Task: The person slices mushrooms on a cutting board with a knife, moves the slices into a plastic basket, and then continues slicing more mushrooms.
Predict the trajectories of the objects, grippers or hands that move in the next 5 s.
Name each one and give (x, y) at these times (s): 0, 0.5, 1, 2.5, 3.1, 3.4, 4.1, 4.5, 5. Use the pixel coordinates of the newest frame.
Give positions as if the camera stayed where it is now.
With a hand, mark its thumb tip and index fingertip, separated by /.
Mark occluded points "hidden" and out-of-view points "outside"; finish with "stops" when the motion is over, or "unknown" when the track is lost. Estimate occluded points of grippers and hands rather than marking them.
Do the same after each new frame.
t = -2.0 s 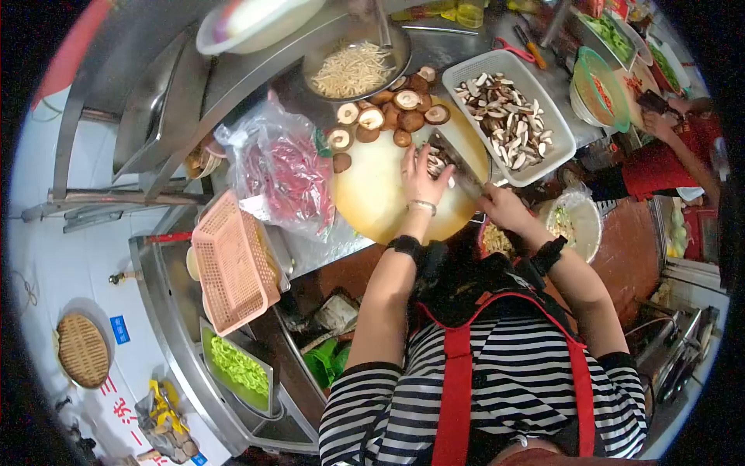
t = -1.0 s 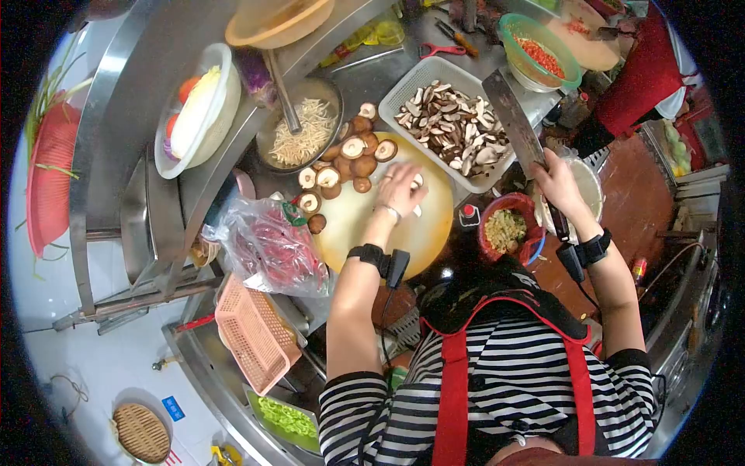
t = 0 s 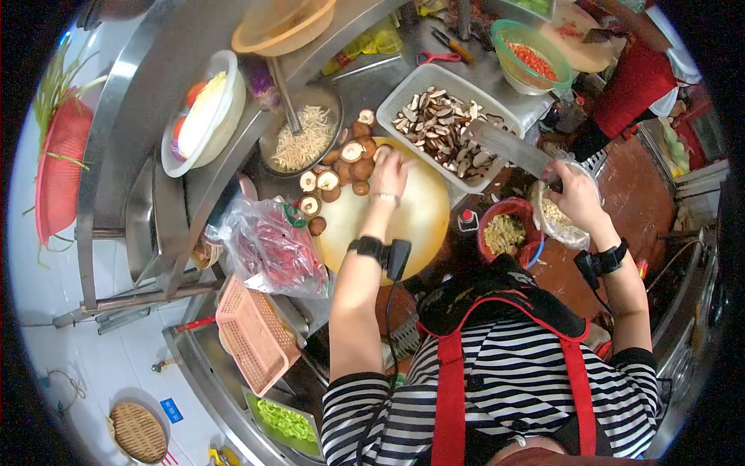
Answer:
steel cleaver: (512, 149) (516, 143) (429, 208) (408, 227) (410, 235) (408, 235) (405, 240) (414, 238) (406, 230)
brown shiitake mushroom: hidden hidden (376, 223) (398, 237) (398, 237) (398, 238) (393, 244) hidden hidden
small shiitake mushroom: hidden hidden hidden (361, 228) (361, 228) (361, 228) (361, 228) (362, 228) (387, 235)
left hand: (404, 165)/(400, 159) (387, 161)/(378, 146) (360, 225)/(359, 215) (400, 244)/(394, 243) (400, 247)/(394, 248) (399, 250)/(396, 250) (396, 250)/(393, 249) (369, 239)/(360, 230) (388, 242)/(384, 241)
right hand: (553, 197)/(554, 171) (551, 194)/(557, 170) (476, 237)/(474, 219) (451, 239)/(457, 227) (446, 244)/(456, 234) (443, 246)/(453, 237) (440, 250)/(447, 238) (455, 247)/(463, 237) (446, 239)/(452, 230)

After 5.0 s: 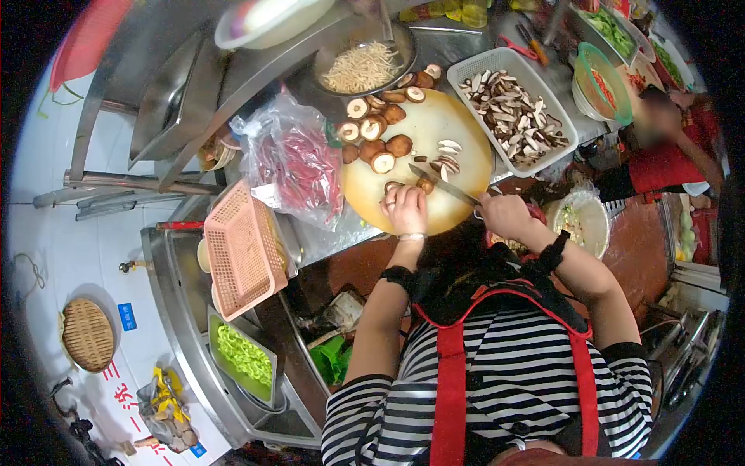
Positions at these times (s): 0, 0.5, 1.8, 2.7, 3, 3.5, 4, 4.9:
steel cleaver: (446, 186) (441, 190) (439, 187) (434, 191) (433, 196) (431, 194) (459, 158) (530, 115)
brown shiitake mushroom: (393, 189) (394, 190) (422, 188) (419, 190) (419, 191) (416, 195) hidden hidden
bunch of mushroom slices: hidden hidden hidden hidden hidden (433, 167) (433, 167) (516, 92)
left hand: (422, 193)/(418, 191) (420, 196)/(419, 195) (423, 200)/(414, 195) (415, 203)/(412, 198) (415, 202)/(411, 201) (411, 206)/(406, 205) (422, 189)/(408, 180) (528, 93)/(519, 75)
right hand: (482, 209)/(489, 203) (477, 216)/(486, 211) (472, 212)/(480, 207) (470, 215)/(480, 210) (469, 217)/(478, 212) (469, 217)/(478, 211) (492, 190)/(498, 186) (535, 163)/(539, 159)

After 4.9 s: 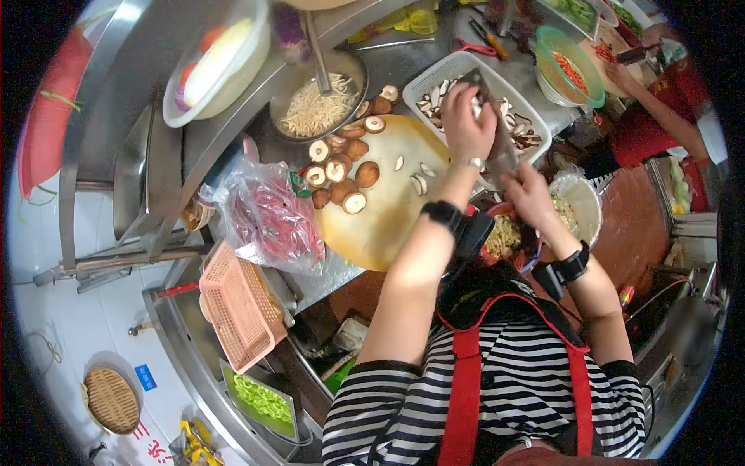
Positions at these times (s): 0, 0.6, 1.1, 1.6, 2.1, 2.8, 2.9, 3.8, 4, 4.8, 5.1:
steel cleaver: (494, 128) (474, 168) (449, 207) (535, 154) (515, 177) (427, 210) (426, 207) (419, 214) (415, 217) (411, 221) (410, 223)
brown shiitake mushroom: (367, 174) (367, 174) (367, 174) (367, 174) (359, 175) (403, 212) (402, 212) (400, 214) (400, 215) (397, 219) (395, 222)
few mushroom slices: (419, 181) (424, 184) (432, 188) (476, 98) hidden hidden hidden hidden hidden hidden hidden
left hand: (487, 106)/(474, 88) (428, 189)/(426, 181) (437, 185)/(422, 172) (473, 103)/(468, 89) (386, 170)/(377, 160) (400, 229)/(393, 224) (398, 229)/(393, 224) (398, 229)/(394, 226) (398, 229)/(394, 229) stops
right hand: (505, 180)/(509, 173) (500, 211)/(503, 203) (467, 238)/(467, 237) (558, 214)/(564, 185) (539, 230)/(543, 207) (468, 233)/(471, 225) (469, 230)/(471, 222) (459, 234)/(465, 227) (457, 238)/(462, 231) stops

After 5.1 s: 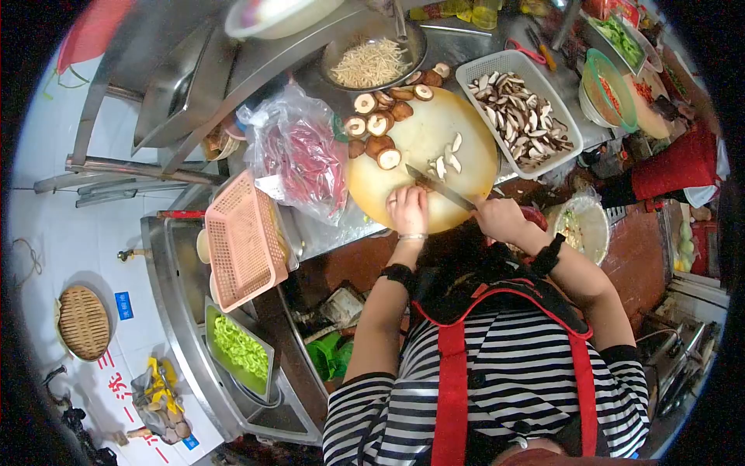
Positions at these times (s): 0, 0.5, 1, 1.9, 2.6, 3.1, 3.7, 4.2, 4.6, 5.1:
steel cleaver: (441, 188) (446, 183) (462, 175) (448, 187) (443, 190) (440, 193) (475, 151) (475, 174) (564, 120) (598, 155)
brown shiitake mushroom: (389, 157) (389, 157) (421, 186) (432, 187) (428, 189) (424, 193) hidden hidden hidden hidden
bunch of mushroom slices: hidden hidden hidden (446, 159) (446, 159) (446, 159) (446, 158) (466, 159) (550, 94) hidden
left hand: (422, 194)/(419, 193) (416, 188)/(412, 186) (420, 195)/(418, 184) (430, 199)/(427, 195) (427, 199)/(424, 195) (419, 201)/(416, 198) (456, 172)/(428, 154) (471, 159)/(459, 142) (550, 102)/(551, 84) (464, 159)/(468, 152)
right hand: (481, 215)/(485, 210) (479, 215)/(487, 210) (492, 205)/(499, 200) (480, 214)/(489, 210) (476, 215)/(484, 207) (473, 220)/(482, 216) (503, 191)/(505, 185) (483, 209)/(480, 207) (561, 165)/(566, 165) (593, 183)/(590, 183)

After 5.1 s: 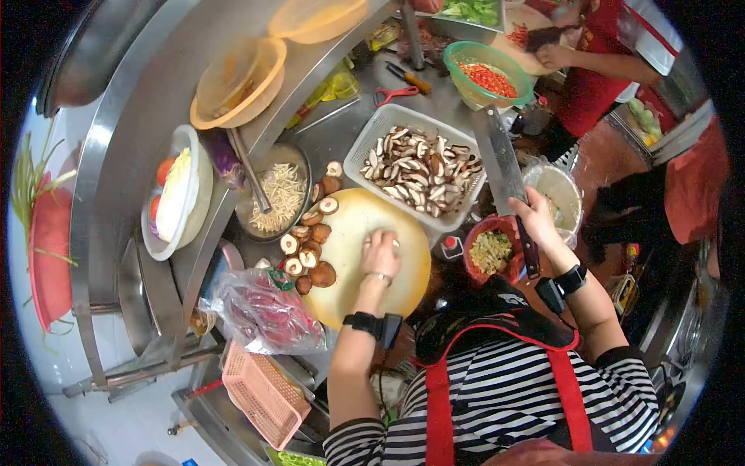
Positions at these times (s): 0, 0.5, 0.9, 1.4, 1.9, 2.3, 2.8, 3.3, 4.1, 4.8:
steel cleaver: (503, 165) (493, 181) (416, 246) (407, 242) (406, 241) (407, 239) (406, 244) (396, 272) (391, 275) (391, 281)
brown shiitake mushroom: hidden hidden hidden hidden hidden (355, 260) (379, 273) (378, 277) (377, 278) (375, 283)
left hand: (391, 246)/(391, 237) (352, 200)/(342, 188) (345, 213)/(334, 203) (343, 177)/(335, 158) (335, 184)/(339, 173) (353, 264)/(356, 254) (387, 269)/(371, 260) (383, 289)/(377, 287) (381, 291)/(378, 289) (378, 293)/(375, 292)
right hand: (511, 199)/(510, 198) (507, 219)/(505, 217) (456, 269)/(462, 261) (445, 270)/(449, 265) (442, 269)/(446, 260) (441, 265)/(444, 255) (440, 270)/(445, 259) (433, 283)/(440, 273) (434, 283)/(434, 275) (432, 284)/(431, 276)

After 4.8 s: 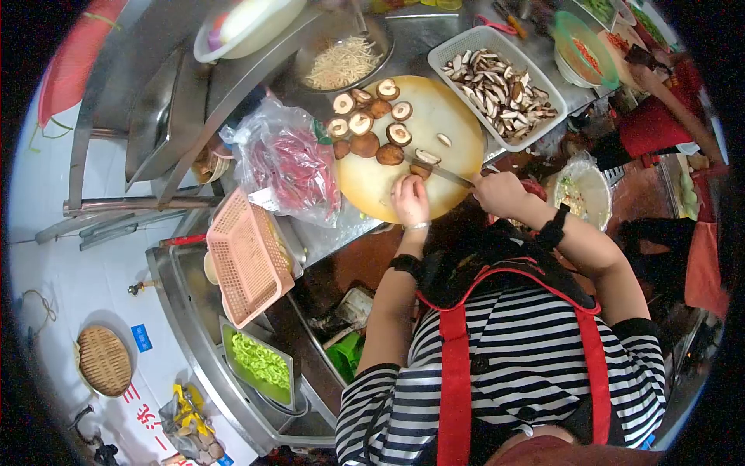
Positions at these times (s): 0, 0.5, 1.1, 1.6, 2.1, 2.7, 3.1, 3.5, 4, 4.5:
steel cleaver: (440, 171) (433, 173) (441, 177) (444, 168) (437, 173) (433, 172) (431, 174) (429, 174) (427, 181) (422, 181)
brown shiitake mushroom: (390, 154) (390, 154) (393, 154) (425, 174) (424, 174) (423, 175) (422, 175) (420, 176) (417, 181) (415, 183)
left hand: (419, 181)/(417, 178) (415, 184)/(411, 183) (392, 162)/(385, 150) (425, 187)/(417, 182) (424, 190)/(420, 186) (424, 188)/(420, 185) (424, 187)/(420, 185) (421, 190)/(419, 188) (418, 192)/(416, 190) (416, 189)/(412, 188)
right hand: (481, 190)/(481, 184) (477, 198)/(478, 190) (477, 199)/(485, 191) (480, 191)/(485, 186) (473, 197)/(479, 192) (472, 194)/(477, 189) (465, 194)/(472, 188) (466, 192)/(472, 186) (464, 200)/(470, 194) (460, 199)/(466, 191)

